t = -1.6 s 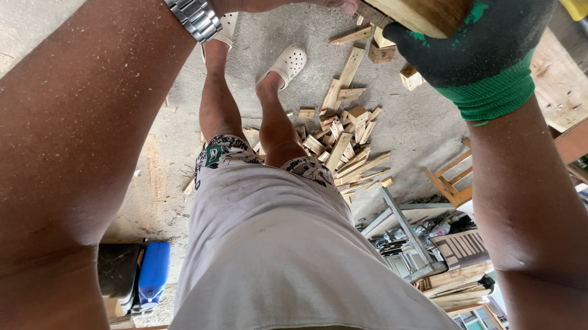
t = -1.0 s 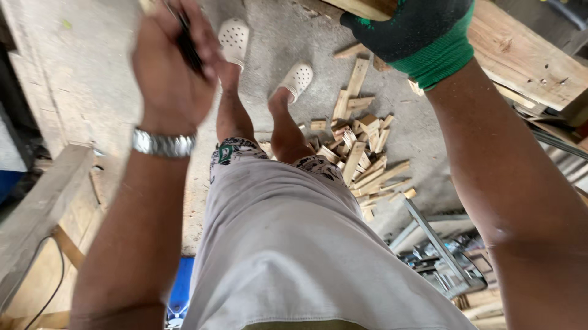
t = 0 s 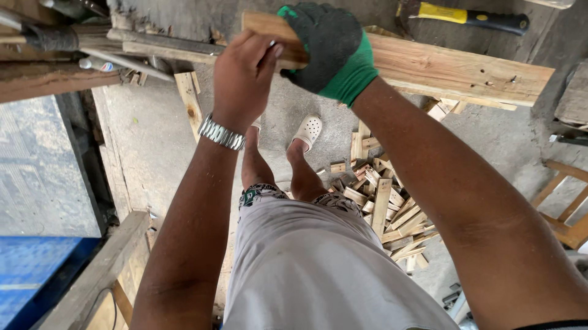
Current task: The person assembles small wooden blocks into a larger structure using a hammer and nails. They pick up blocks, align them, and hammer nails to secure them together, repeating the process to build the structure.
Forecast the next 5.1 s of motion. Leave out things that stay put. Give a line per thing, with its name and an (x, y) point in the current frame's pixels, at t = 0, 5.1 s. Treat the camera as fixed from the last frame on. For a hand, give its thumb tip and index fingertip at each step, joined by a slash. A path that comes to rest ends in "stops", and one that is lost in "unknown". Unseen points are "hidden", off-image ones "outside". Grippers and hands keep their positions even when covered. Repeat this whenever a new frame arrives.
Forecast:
claw hammer with yellow and black handle: (455, 15) (462, 197)
right hand: (282, 67)/(287, 6) (375, 160)/(372, 154)

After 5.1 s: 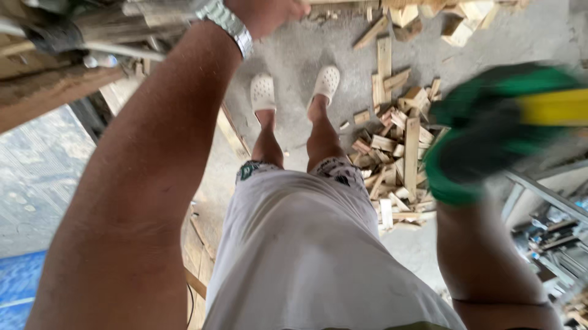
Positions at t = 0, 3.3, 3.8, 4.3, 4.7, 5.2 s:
claw hammer with yellow and black handle: (556, 107) (378, 22) outside outside outside (427, 82)
bunch of dark nails: hidden hidden hidden hidden (254, 136) (300, 129)
right hand: (439, 89)/(434, 82) (381, 58)/(392, 50) unknown

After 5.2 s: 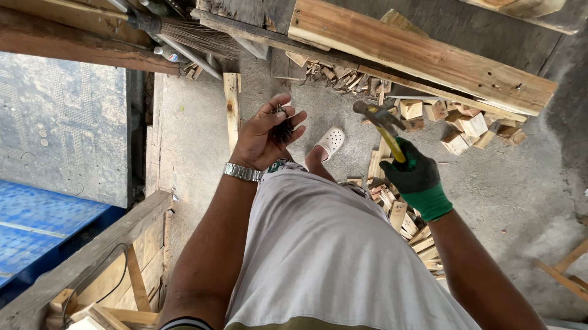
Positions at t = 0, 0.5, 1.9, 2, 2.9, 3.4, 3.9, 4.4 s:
claw hammer with yellow and black handle: (390, 140) (326, 107) (366, 55) (367, 56) (351, 56) (372, 61) (382, 38) (467, 52)
bunch of dark nails: (281, 129) (300, 138) hidden hidden hidden hidden hidden hidden
left hand: (281, 115)/(287, 101) (305, 120)/(309, 120) (317, 16)/(316, 10) (317, 16)/(316, 9) (317, 19)/(317, 12) (317, 60)/(310, 1) (316, 60)/(315, 0) (320, 56)/outside
right hand: (382, 165)/(394, 141) (317, 137)/(324, 134) (361, 94)/(365, 83) (363, 93)/(365, 83) (358, 90)/(363, 76) (371, 94)/(372, 83) (372, 79)/(372, 71) (395, 82)/(393, 82)

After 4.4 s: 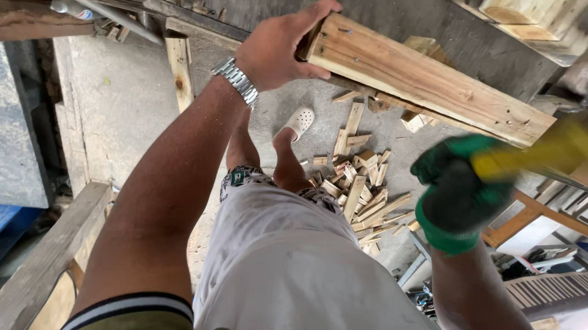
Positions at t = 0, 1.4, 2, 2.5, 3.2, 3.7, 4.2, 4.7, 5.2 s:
claw hammer with yellow and black handle: (533, 154) (381, 77) (374, 82) (465, 213) (346, 91) (354, 102) (376, 215) (377, 218) (381, 196)
long wooden plank with attached blocks: (432, 82) (431, 84) (432, 89) (426, 88) (429, 90) (427, 92) (453, 96) (422, 85) (433, 84)
left hand: (328, 78)/(338, 7) (321, 81)/(330, 6) (324, 77)/(333, 2) (319, 84)/(328, 12) (321, 82)/(332, 10) (311, 82)/(325, 8) (429, 50)/(443, 7) (407, 43)/(389, 32) (414, 74)/(387, 45)
right hand: (438, 154)/(434, 152) (385, 128)/(383, 136) (375, 128)/(376, 127) (364, 131)/(361, 129) (354, 134)/(360, 131) (357, 145)/(358, 147) (369, 235)/(366, 234) (372, 234)/(366, 232) (375, 215)/(367, 213)

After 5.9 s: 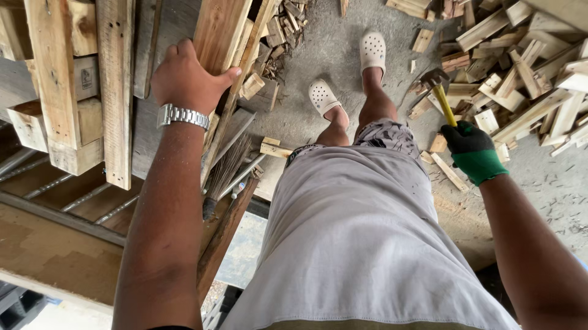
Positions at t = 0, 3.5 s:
long wooden plank with attached blocks: (221, 32) (234, 10)
left hand: (236, 76)/(187, 49) (243, 59)/(206, 48)
right hand: (442, 129)/(443, 133) outside

